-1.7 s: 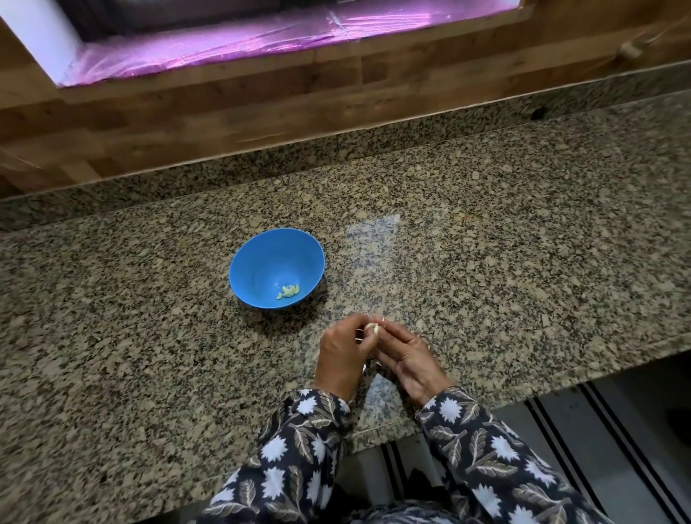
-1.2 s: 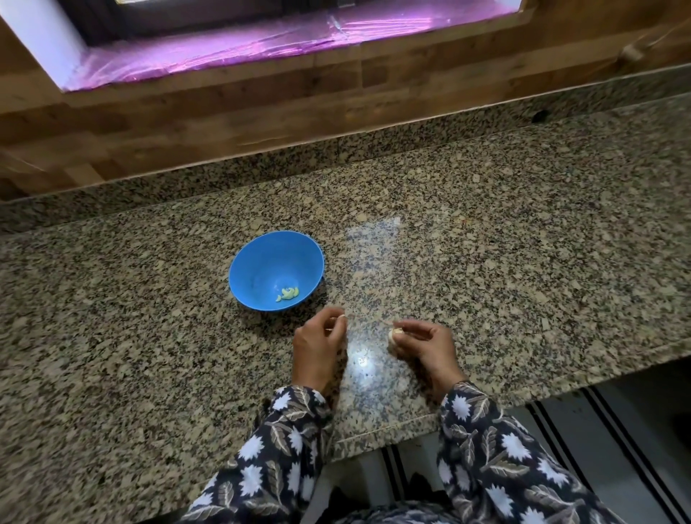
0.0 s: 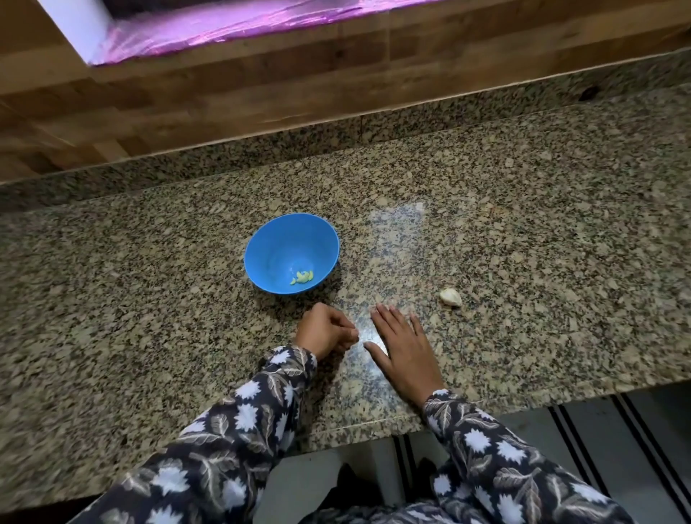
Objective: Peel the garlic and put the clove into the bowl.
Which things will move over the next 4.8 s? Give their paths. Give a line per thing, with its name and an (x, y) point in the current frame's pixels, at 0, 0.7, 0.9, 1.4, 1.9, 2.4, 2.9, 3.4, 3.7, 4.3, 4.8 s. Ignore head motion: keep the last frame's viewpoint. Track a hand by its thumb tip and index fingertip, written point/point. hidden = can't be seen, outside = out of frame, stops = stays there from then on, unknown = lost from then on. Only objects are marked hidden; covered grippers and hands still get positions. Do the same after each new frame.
left hand: (356, 334)/(353, 335) (358, 330)/(356, 334) (354, 330)/(354, 333) (358, 328)/(358, 335) (357, 325)/(353, 330) (362, 332)/(361, 324) (360, 340)/(364, 331) (357, 332)/(356, 321) (358, 337)/(356, 325) stops
right hand: (366, 340)/(373, 306) (366, 339)/(373, 305) (366, 340)/(373, 306) (364, 339)/(363, 310) (359, 337)/(353, 331) (367, 338)/(359, 341) (369, 342)/(363, 346) (371, 334)/(365, 339) (369, 336)/(368, 325) (367, 339)/(366, 330) (363, 339)/(361, 340)

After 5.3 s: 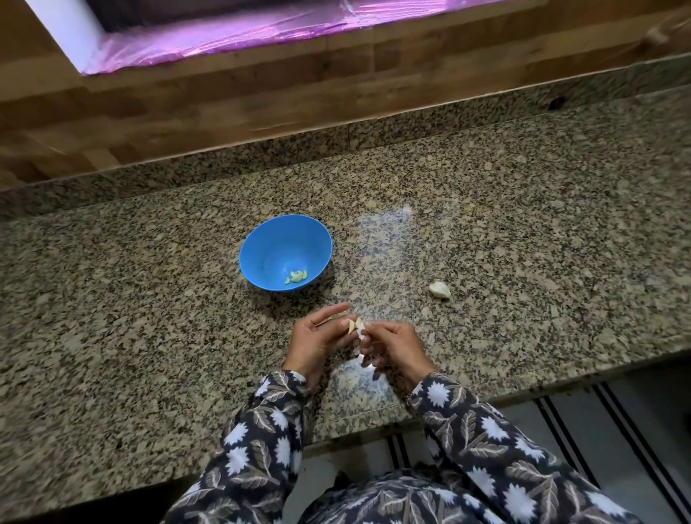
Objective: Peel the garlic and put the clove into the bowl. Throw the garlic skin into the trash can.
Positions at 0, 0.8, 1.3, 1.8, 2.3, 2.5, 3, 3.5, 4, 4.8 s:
small garlic clove: (353, 325) (358, 327) (355, 331) (321, 331) (290, 331) (290, 331) (290, 331) (290, 331) hidden hidden
papery garlic skin: (361, 325) (363, 336) (365, 342) (379, 319) (357, 330) (347, 334) (322, 347) outside outside outside
left hand: (349, 324)/(349, 306) (358, 325)/(360, 318) (351, 330)/(355, 320) (292, 327)/(292, 314) (362, 387)/(370, 363) (336, 402)/(345, 376) (260, 390)/(262, 380) outside outside outside
right hand: (364, 324)/(357, 331) (358, 334)/(357, 330) (359, 330)/(359, 328) (383, 324)/(382, 305) (391, 343)/(381, 325) (392, 349)/(384, 337) (326, 351)/(324, 340) outside outside outside

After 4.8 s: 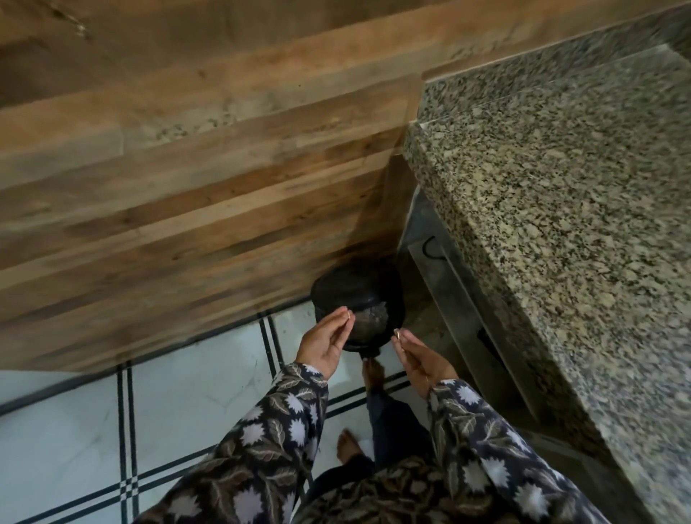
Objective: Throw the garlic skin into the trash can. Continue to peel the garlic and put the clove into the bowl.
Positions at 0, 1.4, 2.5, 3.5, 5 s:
left hand: (346, 318)/(349, 311) (392, 323)/(399, 317) outside outside outside
right hand: (400, 341)/(395, 331) (435, 344)/(422, 339) outside outside outside

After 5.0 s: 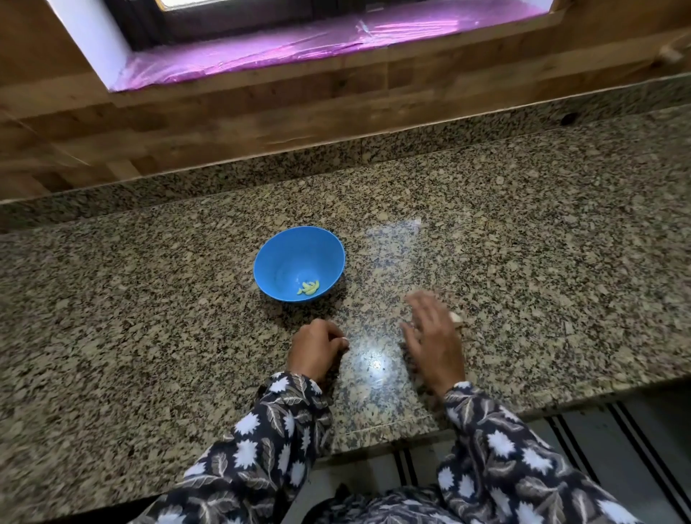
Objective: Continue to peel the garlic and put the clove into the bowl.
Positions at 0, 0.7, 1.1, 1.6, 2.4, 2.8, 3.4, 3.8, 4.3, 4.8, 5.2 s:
small garlic clove: (344, 341) hidden hidden (351, 342) (352, 348) (348, 340) (351, 349) (355, 342) (356, 349) (357, 347) (348, 344)
papery garlic skin: hidden hidden hidden hidden hidden hidden hidden hidden (360, 336) (358, 346) (356, 355)
left hand: (348, 339)/(343, 336) (347, 334)/(346, 329) (346, 339)/(341, 339) (354, 345)/(353, 339) (353, 346)/(351, 362) (342, 341)/(341, 352) (346, 349)/(354, 360) (350, 344)/(354, 347) (351, 350)/(357, 358) (351, 346)/(352, 346) (348, 351)/(350, 349)
right hand: (401, 320)/(407, 291) (358, 357)/(363, 319) (357, 358)/(362, 321) (354, 345)/(345, 336) (351, 351)/(346, 346) (348, 337)/(353, 353) (354, 344)/(356, 359) (361, 343)/(357, 349) (365, 340)/(357, 326) (361, 345)/(355, 352) (351, 341)/(346, 344)

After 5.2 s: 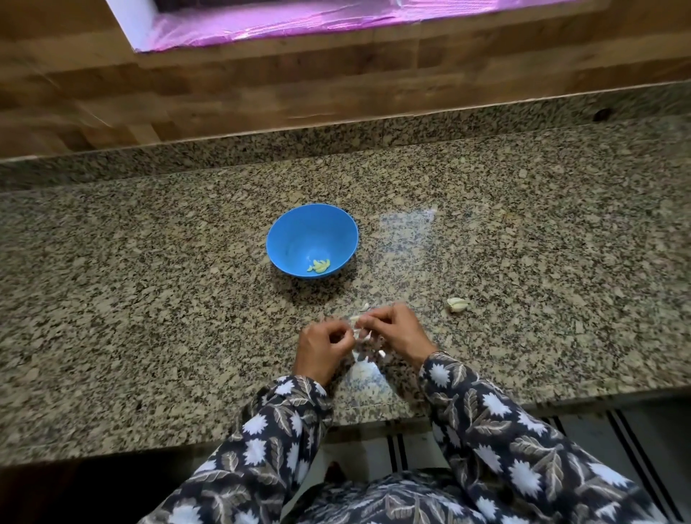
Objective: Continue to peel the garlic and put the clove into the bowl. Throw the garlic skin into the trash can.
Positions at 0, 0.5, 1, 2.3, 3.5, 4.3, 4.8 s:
small garlic clove: (354, 323) (365, 332) (362, 321) (300, 324) stops
papery garlic skin: (362, 334) hidden hidden (401, 331) (199, 437) outside outside
left hand: (354, 330)/(356, 329) (355, 325)/(353, 316) (359, 334)/(358, 322) (359, 360)/(370, 339) (185, 450)/(182, 443) outside outside
right hand: (358, 320)/(353, 323) (363, 336)/(363, 327) (367, 325)/(362, 320) (405, 324)/(402, 321) (216, 431)/(207, 428) outside outside

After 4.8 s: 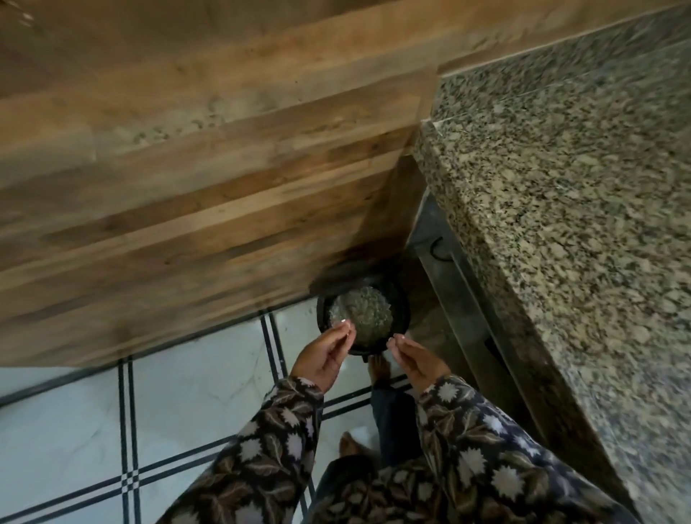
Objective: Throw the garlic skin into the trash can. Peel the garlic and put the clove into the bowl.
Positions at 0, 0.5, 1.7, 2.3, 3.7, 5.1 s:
papery garlic skin: (367, 331) (352, 307) hidden hidden hidden hidden
left hand: (348, 332)/(353, 326) (343, 322)/(344, 321) (361, 320)/(364, 314) (646, 474)/(666, 479) outside outside
right hand: (399, 344)/(393, 338) (383, 313)/(381, 309) (388, 314)/(387, 308) outside/(681, 499) outside outside

